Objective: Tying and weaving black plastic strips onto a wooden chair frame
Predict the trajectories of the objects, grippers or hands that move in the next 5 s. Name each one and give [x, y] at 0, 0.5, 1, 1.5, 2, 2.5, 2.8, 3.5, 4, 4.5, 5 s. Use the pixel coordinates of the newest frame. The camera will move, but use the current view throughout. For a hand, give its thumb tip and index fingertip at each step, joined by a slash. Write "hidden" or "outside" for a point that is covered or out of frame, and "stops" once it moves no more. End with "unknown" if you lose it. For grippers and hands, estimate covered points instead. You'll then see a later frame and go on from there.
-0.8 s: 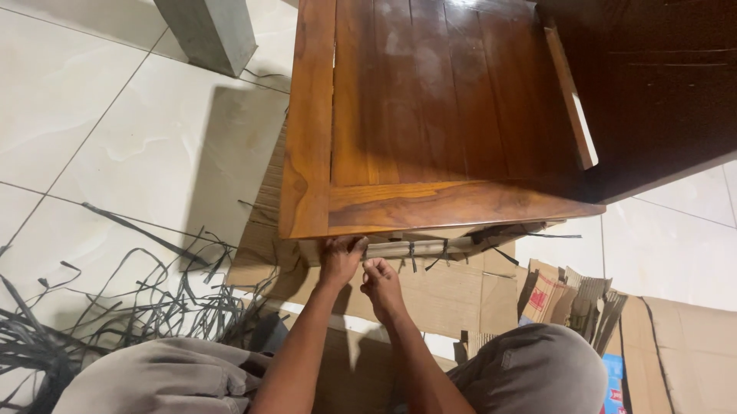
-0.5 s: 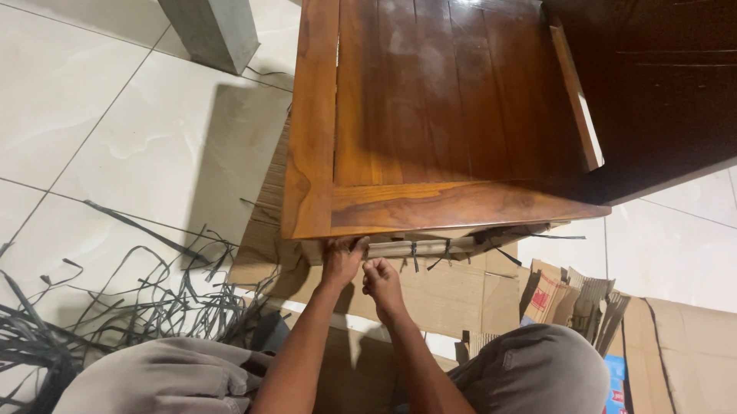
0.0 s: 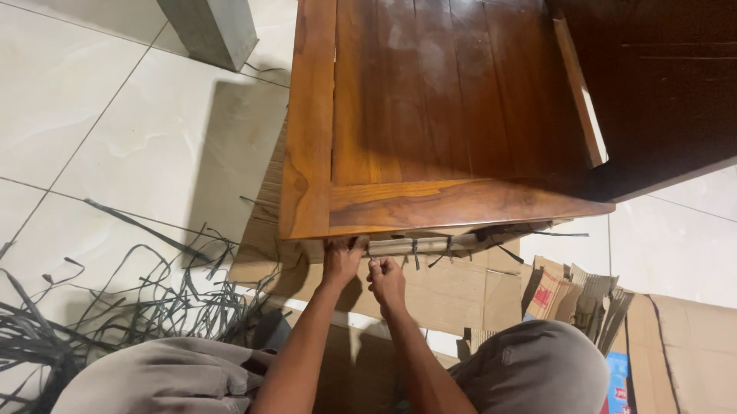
left hand: [369, 237]/[362, 232] [369, 233]/[366, 241] [367, 239]/[367, 246] [373, 238]/[371, 250] [367, 246]/[370, 243] stops
right hand: [373, 263]/[373, 269] [374, 260]/[375, 262] [375, 251]/[376, 251] [367, 254]/[365, 253] [372, 251]/[367, 253] [373, 249]/[371, 253] [374, 247]/[379, 250] [373, 249]/[373, 251] stops

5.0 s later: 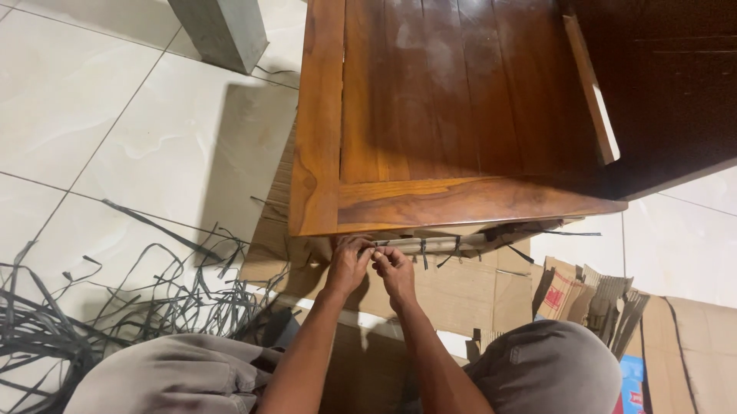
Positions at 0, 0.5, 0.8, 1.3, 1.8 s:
right hand: [376, 254]/[376, 254] [377, 252]/[377, 253] [376, 252]/[376, 254] [379, 255]/[379, 264] [375, 266]/[373, 274]

